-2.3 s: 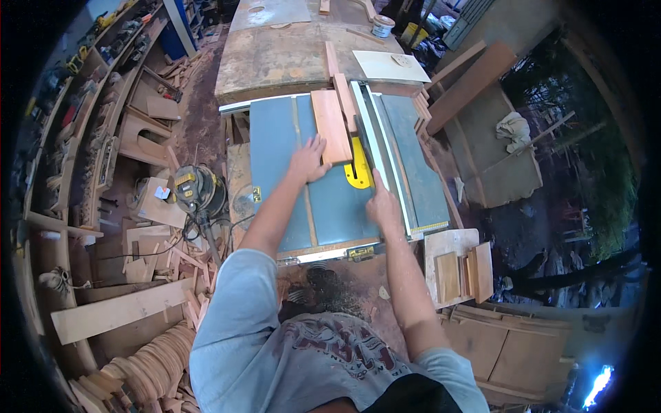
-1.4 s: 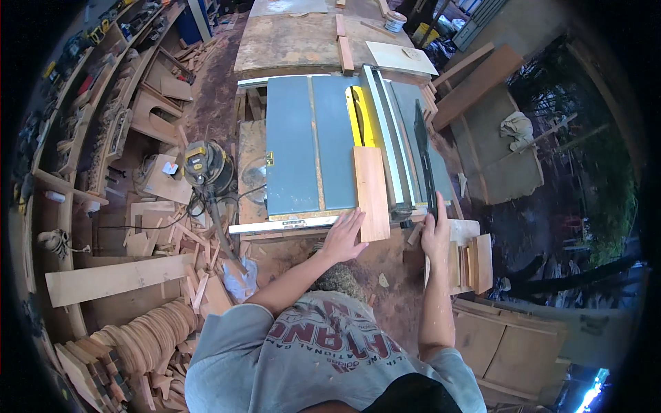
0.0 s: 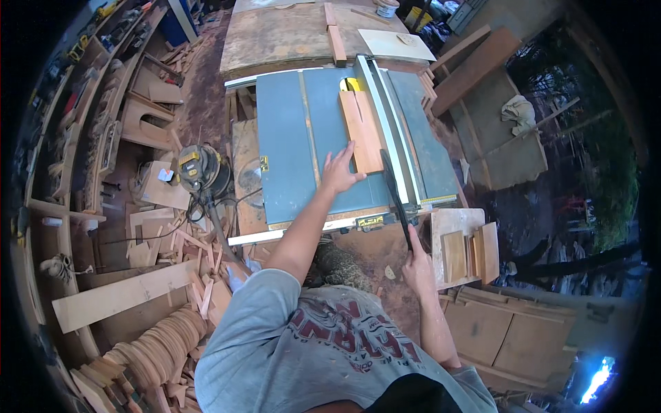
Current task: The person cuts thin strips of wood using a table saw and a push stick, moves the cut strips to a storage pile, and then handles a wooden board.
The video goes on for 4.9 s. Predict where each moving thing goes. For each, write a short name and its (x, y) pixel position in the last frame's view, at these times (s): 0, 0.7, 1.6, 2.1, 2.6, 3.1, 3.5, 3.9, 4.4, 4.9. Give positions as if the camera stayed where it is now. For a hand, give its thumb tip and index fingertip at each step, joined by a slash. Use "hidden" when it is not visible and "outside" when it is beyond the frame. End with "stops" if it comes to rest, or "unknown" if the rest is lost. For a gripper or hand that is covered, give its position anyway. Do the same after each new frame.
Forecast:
black push stick: (396, 198) (386, 165) (381, 111) (371, 73) (354, 64) (342, 45) (383, 57) (374, 105) (394, 126) (431, 211)
pinkish wood piece: (362, 131) (352, 107) (348, 87) (348, 87) (282, 124) (263, 172) (239, 203) (293, 200) (330, 186) (362, 195)
pinkish wood strip: (337, 44) (337, 44) (337, 44) (337, 44) (337, 44) (318, 35) (283, 32) stops
pinkish wood strip: hidden hidden (354, 64) (360, 67) (354, 61) (354, 61) (354, 61) (347, 63) (336, 41) (336, 41)
left hand: (364, 177)/(350, 141) (345, 157)/(341, 137) (314, 208)/(314, 195) (314, 203)/(313, 194) (297, 142)/(280, 122) (276, 182)/(255, 170) (255, 231)/(230, 224) (302, 212)/(289, 190) (323, 193)/(342, 183) (364, 212)/(349, 190)
right hand: (412, 256)/(412, 225) (400, 220)/(401, 185) (407, 141)/(398, 121) (394, 103)/(386, 86) (376, 86)/(366, 71) (353, 52)/(349, 54) (416, 80)/(400, 63) (403, 136)/(395, 115) (421, 192)/(423, 166) (430, 273)/(440, 249)

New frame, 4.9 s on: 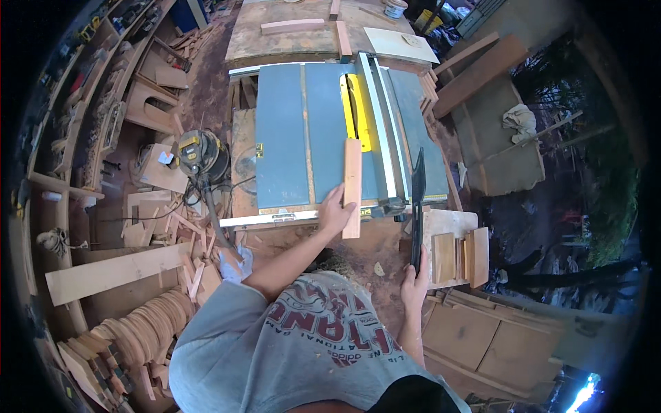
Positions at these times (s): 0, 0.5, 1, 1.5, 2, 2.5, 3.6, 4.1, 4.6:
black push stick: (417, 206) (400, 243) (389, 239) (386, 220) (385, 202) (375, 174) (366, 110) (363, 88) (318, 83)
pinkish wood piece: (352, 188) (371, 173) (367, 163) (367, 148) (364, 134) (352, 113) (347, 69) (346, 70) (349, 63)
left hand: (352, 204)/(340, 182) (371, 185)/(360, 169) (369, 172)/(356, 161) (369, 181)/(362, 169) (365, 165)/(360, 156) (363, 177)/(358, 163) (305, 249)/(306, 249) (264, 253)/(262, 253) (258, 279)/(254, 276)
right hand: (413, 268)/(424, 244) (413, 308)/(418, 282) (404, 298)/(406, 270) (398, 281)/(400, 249) (400, 255)/(401, 225) (394, 229)/(394, 197) (378, 155)/(378, 127) (384, 123)/(382, 100) (333, 119)/(325, 99)

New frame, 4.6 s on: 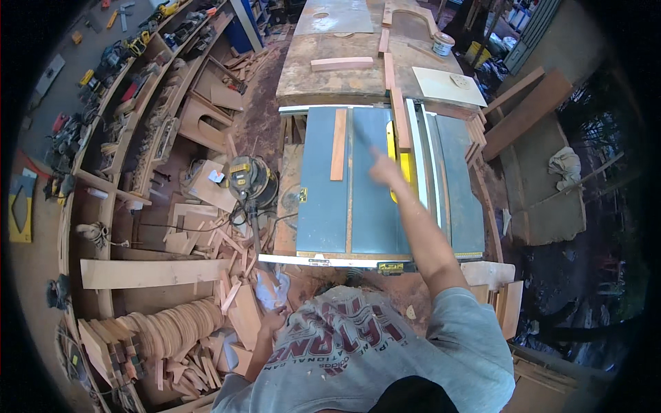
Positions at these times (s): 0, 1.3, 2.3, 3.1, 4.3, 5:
black push stick: (364, 135) (371, 88) (392, 61) (389, 40) (420, 76) (442, 105)
pinkish wood piece: (401, 119) (401, 119) (401, 119) (401, 119) (401, 119) (398, 106)
pinkish wood strip: (384, 40) (384, 40) (384, 40) (355, 42) (324, 59) (324, 59)
pinkish wood strip: (389, 70) (358, 68) (324, 74) stops
left hand: (289, 310)/(286, 307) (335, 166)/(324, 150) (335, 165)/(323, 150) (338, 171)/(325, 155) (336, 165)/(323, 149) (394, 88)/(394, 95)
right hand: (375, 173)/(370, 152) (376, 102)/(372, 95) (397, 76)/(397, 72) (392, 52)/(394, 53) (433, 100)/(436, 95) (446, 148)/(456, 134)

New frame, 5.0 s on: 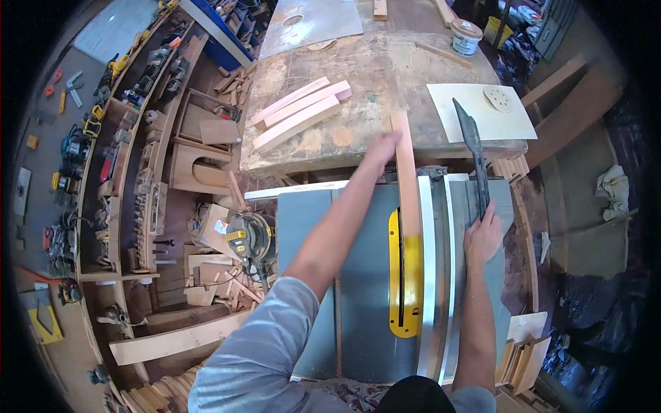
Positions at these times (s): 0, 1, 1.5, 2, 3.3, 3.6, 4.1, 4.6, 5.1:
black push stick: (474, 153) (476, 158) (477, 156) (362, 81) (296, 98) (201, 240) (140, 412) outside outside
pinkish wood piece: (406, 171) (332, 131) (339, 136) (336, 135) hidden (217, 285) outside outside outside
pinkish wood strip: (289, 100) (306, 97) (304, 110) (300, 116) outside outside outside outside outside
pinkish wood strip: (308, 103) (324, 101) (324, 110) (319, 117) outside outside outside outside outside
pinkish wood strip: (296, 123) (312, 120) (324, 138) (328, 140) hidden hidden outside outside outside
left hand: (399, 133)/(401, 140) (307, 106)/(288, 91) (319, 129)/(288, 125) (316, 128)/(294, 116) outside outside outside outside outside
right hand: (478, 223)/(493, 203) (478, 225)/(494, 204) (482, 222)/(497, 202) (379, 142)/(392, 130) (287, 149)/(298, 151) (237, 282)/(245, 274) outside outside outside

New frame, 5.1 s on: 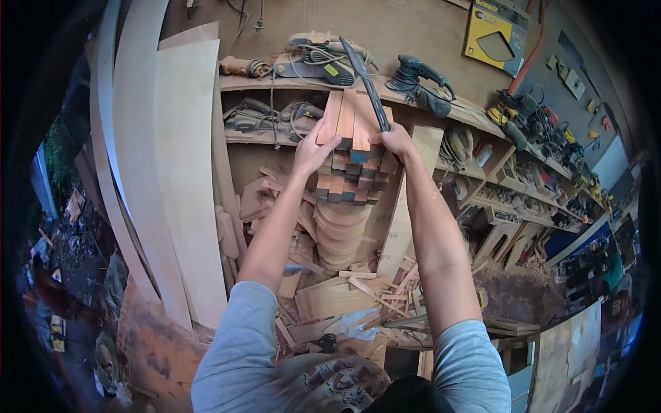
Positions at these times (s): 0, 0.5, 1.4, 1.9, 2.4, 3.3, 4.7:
black push stick: (366, 85) (375, 85) (393, 85) (396, 412) outside outside hidden
left hand: (339, 138)/(321, 118) (349, 149)/(327, 109) (341, 157)/(319, 119) (334, 342)/(335, 336) outside outside outside
right hand: (371, 141)/(378, 138) (380, 149)/(385, 136) (389, 158)/(400, 149) outside outside outside unknown

